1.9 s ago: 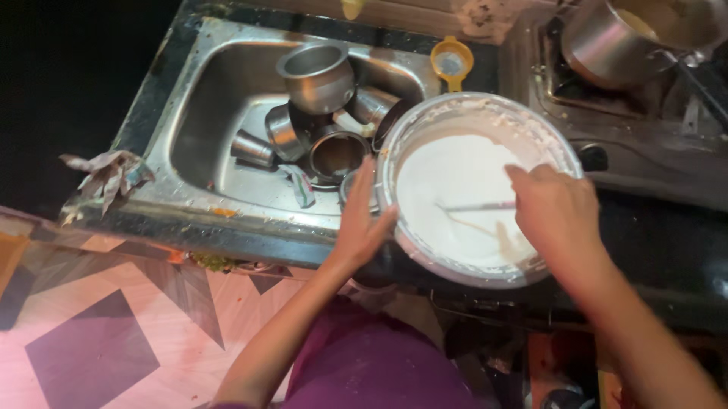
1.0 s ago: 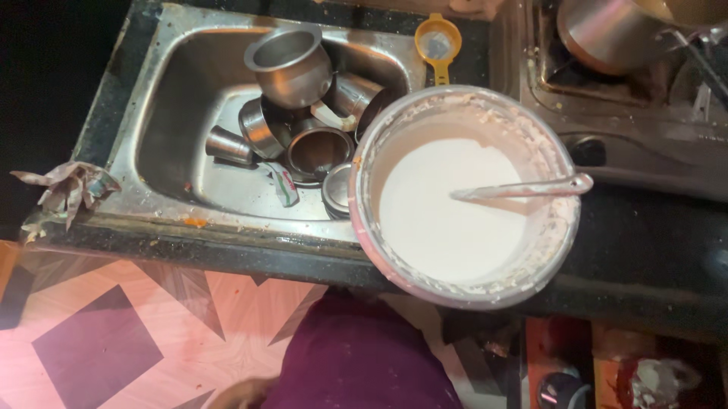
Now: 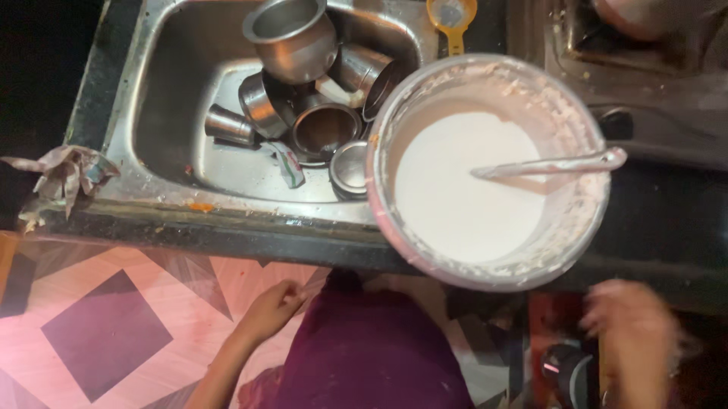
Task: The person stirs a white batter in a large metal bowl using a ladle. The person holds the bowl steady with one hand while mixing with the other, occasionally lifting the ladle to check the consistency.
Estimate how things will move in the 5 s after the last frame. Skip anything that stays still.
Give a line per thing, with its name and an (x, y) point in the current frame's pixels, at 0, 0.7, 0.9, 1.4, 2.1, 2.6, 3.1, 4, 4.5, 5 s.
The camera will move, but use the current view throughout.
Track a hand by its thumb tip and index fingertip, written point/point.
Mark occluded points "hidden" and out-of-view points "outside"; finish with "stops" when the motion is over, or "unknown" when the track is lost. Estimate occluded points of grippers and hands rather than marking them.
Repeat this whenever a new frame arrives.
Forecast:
long-handled metal ladle: (546, 167) (504, 174) (499, 178) (523, 188) (540, 185) (497, 145) (473, 176) (551, 190) (514, 142) (481, 158)
left hand: (306, 294)/(300, 287) (345, 283)/(342, 269) (345, 285)/(342, 270) (367, 224)/(359, 186) (387, 184)/(387, 119) (381, 172)/(394, 119) (369, 161)/(381, 107) (380, 150)/(372, 94) (391, 151)/(381, 89) (392, 150)/(383, 83)
right hand: (602, 304)/(590, 296) (523, 180)/(530, 165) (517, 184)/(526, 170) (579, 206)/(560, 201) (588, 211)/(581, 212) (541, 173)/(529, 163) (523, 186)/(506, 184) (589, 204)/(583, 207) (564, 165)/(546, 159) (533, 173)/(503, 156)

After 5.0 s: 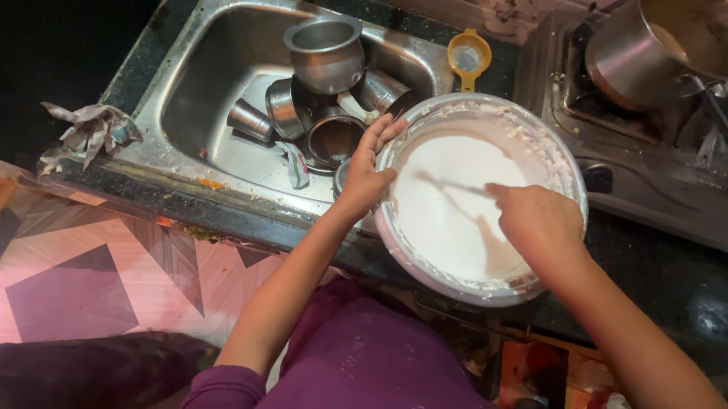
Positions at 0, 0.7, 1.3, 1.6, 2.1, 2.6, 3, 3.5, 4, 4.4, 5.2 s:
long-handled metal ladle: (473, 191) (478, 179) (470, 180) (529, 245) (533, 204) (494, 179) (475, 227) (516, 246) (545, 189) (550, 208) (569, 202)
left hand: (393, 175)/(391, 115) (383, 175)/(381, 115) (378, 176)/(375, 118) (382, 180)/(377, 124) (383, 184)/(382, 129) (383, 182)/(381, 130) (385, 180)/(383, 128) (391, 181)/(387, 129) (390, 186)/(383, 134) (386, 185)/(380, 134) (383, 187)/(377, 135)
right hand: (519, 210)/(494, 193) (515, 201)/(499, 191) (508, 200)/(494, 193) (565, 261)/(559, 261) (564, 227)/(564, 229) (526, 204)/(519, 206) (524, 238)/(511, 238) (545, 250)/(543, 246) (612, 237)/(611, 223) (596, 240)/(597, 224) (622, 252)/(632, 242)

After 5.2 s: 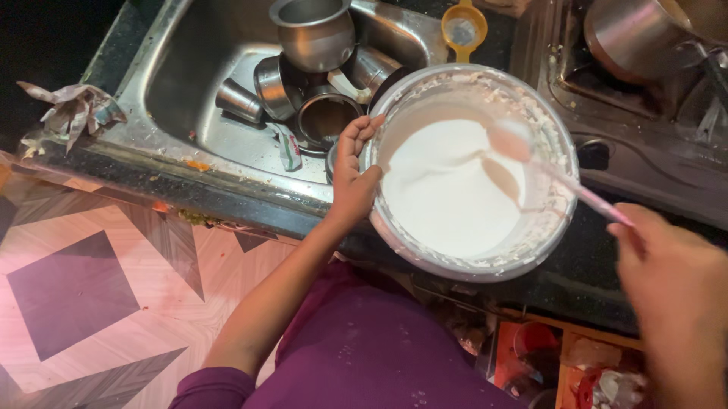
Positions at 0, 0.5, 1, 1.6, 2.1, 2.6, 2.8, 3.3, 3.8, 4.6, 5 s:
long-handled metal ladle: (563, 182) (500, 212) (548, 188) (565, 167) (501, 219) (533, 209) (512, 208) (526, 206) (540, 172) (518, 213) (521, 212)
left hand: (375, 172)/(368, 119) (377, 176)/(365, 123) (379, 174)/(364, 121) (378, 180)/(363, 126) (379, 179)/(362, 129) (384, 183)/(366, 130) (382, 185)/(367, 134) (386, 185)/(371, 135) stops
right hand: (616, 231)/(626, 221) (530, 236)/(532, 226) (588, 219)/(603, 210) (600, 210)/(616, 193) (532, 235)/(532, 228) (558, 228)/(564, 221) (546, 228)/(550, 218) (557, 224)/(562, 217) (579, 207)/(588, 197) (556, 226)/(560, 225) (563, 229)/(568, 223)

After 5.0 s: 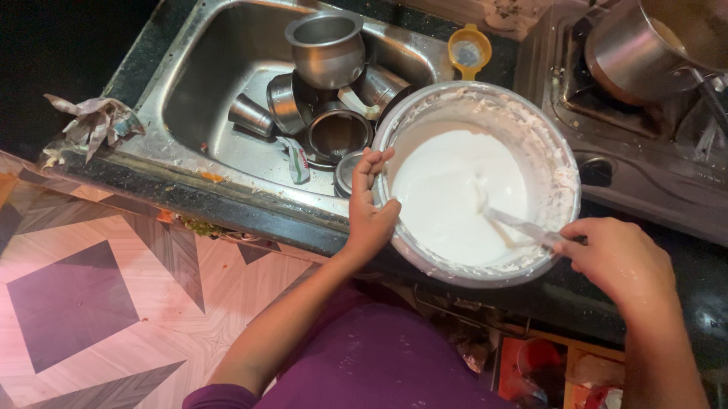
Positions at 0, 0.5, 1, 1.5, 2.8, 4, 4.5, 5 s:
long-handled metal ladle: (523, 227) (537, 211) (522, 230) (543, 233) (527, 214) (531, 219) (525, 216) (516, 225)
right hand: (565, 244)/(570, 238) (571, 243)/(578, 236) (573, 251)/(579, 244) (587, 255)/(589, 247) (576, 248)/(579, 242) (576, 252)/(575, 245) (584, 255)/(575, 241) (575, 251)/(572, 244)

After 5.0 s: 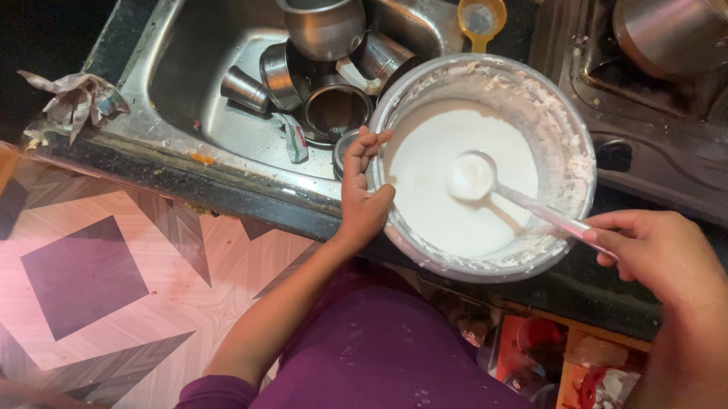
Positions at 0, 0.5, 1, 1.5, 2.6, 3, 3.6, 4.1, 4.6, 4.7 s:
long-handled metal ladle: (529, 204) (537, 208) (551, 192) (532, 195) (524, 208) (560, 172) (489, 227) (491, 149) (538, 190) (523, 148)
right hand: (591, 232)/(588, 224) (586, 232)/(586, 224) (592, 225)/(594, 218) (580, 224)/(580, 218) (572, 227)/(575, 224) (586, 204)/(610, 202) (543, 242)/(526, 229) (534, 168)/(533, 166) (593, 201)/(595, 203) (566, 170)/(566, 173)

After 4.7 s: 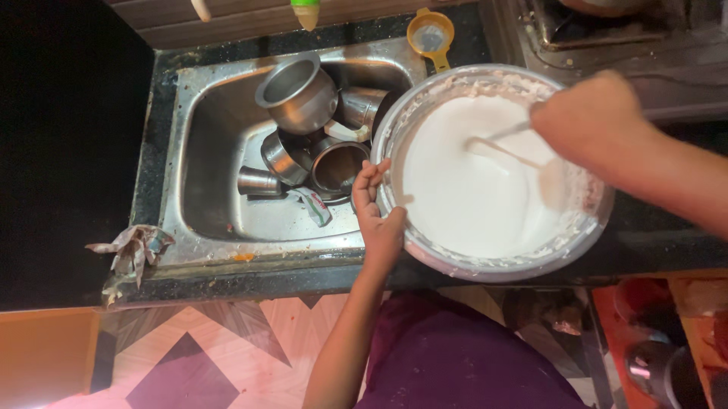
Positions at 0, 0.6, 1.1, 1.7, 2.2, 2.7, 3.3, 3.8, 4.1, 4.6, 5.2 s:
long-handled metal ladle: (514, 130) (540, 137) (537, 188) (546, 203) (488, 203) (465, 160) (469, 133) (545, 136) (465, 177) (472, 128) (529, 111)
left hand: (399, 209)/(376, 168) (391, 210)/(372, 167) (387, 209)/(371, 166) (384, 212)/(368, 171) (378, 212)/(362, 172) (373, 214)/(359, 173) (376, 209)/(362, 167) (383, 208)/(368, 167) (382, 217)/(367, 177) (385, 207)/(371, 169) (398, 216)/(375, 180)
right hand: (565, 132)/(567, 134) (588, 134)/(592, 137) (573, 188)/(586, 178) (579, 202)/(584, 191) (528, 207)/(534, 203) (509, 169)/(509, 173) (526, 138)/(523, 138) (592, 132)/(595, 131) (519, 169)/(515, 169) (523, 127)/(522, 125) (590, 120)/(587, 116)

